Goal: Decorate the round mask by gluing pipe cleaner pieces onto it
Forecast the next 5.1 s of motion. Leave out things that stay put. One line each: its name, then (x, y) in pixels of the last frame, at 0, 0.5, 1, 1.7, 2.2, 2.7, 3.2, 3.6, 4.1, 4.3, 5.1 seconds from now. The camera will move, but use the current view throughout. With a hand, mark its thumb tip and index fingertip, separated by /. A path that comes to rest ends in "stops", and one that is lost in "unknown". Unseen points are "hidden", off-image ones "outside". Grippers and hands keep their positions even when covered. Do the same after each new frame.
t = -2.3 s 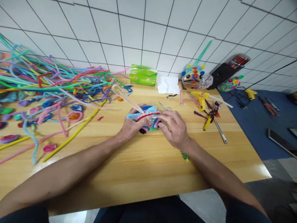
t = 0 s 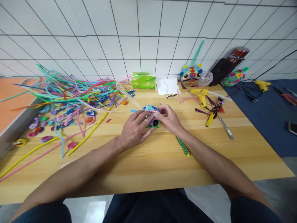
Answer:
yellow hot glue gun with a long glue stick: (200, 95) (200, 95) (200, 95) (200, 95) (191, 99) (177, 105) (174, 107) (173, 108) stops
left hand: (152, 129)/(155, 117) (150, 130)/(153, 117) (149, 128)/(155, 117) (151, 126)/(154, 115) (150, 126)/(152, 115) (150, 127)/(150, 114) (150, 128)/(149, 114) (141, 119)/(148, 113) (141, 119)/(146, 114) (141, 118)/(146, 116) (141, 118)/(146, 117)
right hand: (153, 113)/(157, 110) (154, 115)/(156, 110) (154, 117)/(156, 111) (200, 102)/(208, 97) unknown

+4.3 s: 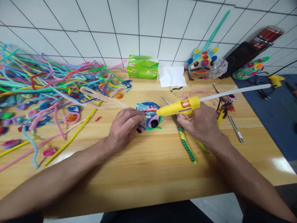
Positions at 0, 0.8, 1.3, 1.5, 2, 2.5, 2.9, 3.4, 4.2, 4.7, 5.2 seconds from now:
yellow hot glue gun with a long glue stick: (181, 107) (180, 108) (182, 107) (183, 106) (181, 107) (179, 108) (182, 106) (194, 100) (210, 91) stops
left hand: (140, 120)/(146, 119) (140, 120)/(146, 119) (139, 120)/(146, 119) (140, 120)/(146, 119) (140, 120)/(146, 119) (140, 120)/(146, 119) (140, 120)/(147, 119) (139, 121)/(149, 118) (141, 122)/(153, 116) (144, 123)/(155, 116) (135, 120)/(131, 116)
right hand: (182, 113)/(182, 110) (181, 113)/(180, 108) (183, 113)/(182, 107) (183, 112)/(182, 107) (182, 113)/(181, 110) (181, 113)/(178, 109) (183, 113)/(181, 108) (184, 106)/(186, 104) (204, 104)/(211, 100) (155, 130)/(150, 114) (156, 128)/(153, 110)

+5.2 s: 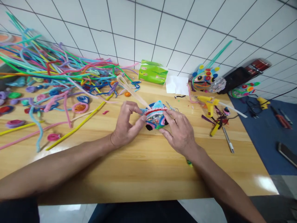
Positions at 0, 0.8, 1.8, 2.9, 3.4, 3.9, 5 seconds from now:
left hand: (145, 117)/(142, 113) (155, 119)/(154, 104) (151, 116)/(155, 107) (157, 116)/(158, 107) (159, 116)/(156, 107) stops
right hand: (160, 128)/(162, 111) (162, 126)/(165, 111) (165, 125)/(167, 110) (164, 127)/(164, 111) (164, 127)/(164, 113) (163, 128)/(165, 113) (196, 106)/(193, 109)

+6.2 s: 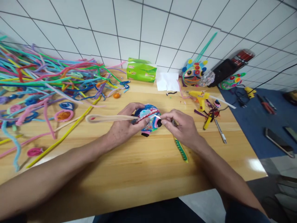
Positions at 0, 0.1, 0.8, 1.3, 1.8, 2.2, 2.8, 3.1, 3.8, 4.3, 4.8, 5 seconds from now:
left hand: (148, 119)/(145, 109) (148, 119)/(145, 109) (149, 119)/(146, 109) (148, 118)/(145, 109) (148, 118)/(145, 109) (149, 118)/(145, 109) (148, 116)/(146, 109) (148, 119)/(147, 108) (145, 126)/(149, 113) (146, 126)/(149, 116) (149, 118)/(149, 109) (150, 117)/(148, 109)

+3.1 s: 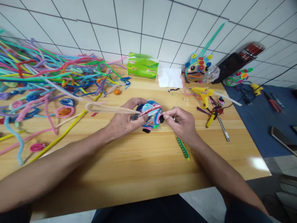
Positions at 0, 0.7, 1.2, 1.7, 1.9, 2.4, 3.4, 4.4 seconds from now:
round colorful mask with blue ears and a peach loop: (151, 115) (151, 115) (152, 115) (151, 115) (152, 115) (151, 116) (152, 115) (151, 108)
left hand: (149, 115)/(148, 105) (146, 123)/(150, 109) (147, 123)/(150, 112) (150, 114)/(150, 105) (151, 113)/(149, 105) (153, 114)/(149, 106) (148, 120)/(148, 101) (142, 105)/(148, 103)
right hand: (165, 116)/(163, 118) (166, 114)/(165, 116) (167, 114)/(165, 116) (165, 116)/(164, 117) (165, 116)/(164, 117) (164, 116)/(162, 118) (166, 114)/(165, 117) (152, 119)/(157, 95)

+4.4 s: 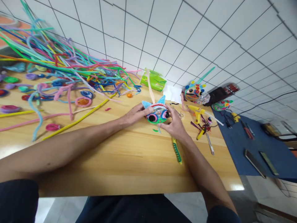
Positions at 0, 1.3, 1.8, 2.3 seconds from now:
left hand: (154, 109)/(155, 109) (157, 122)/(151, 104) (156, 121)/(152, 100) (156, 121)/(148, 101)
right hand: (156, 123)/(163, 104) (178, 153)/(172, 151) unknown

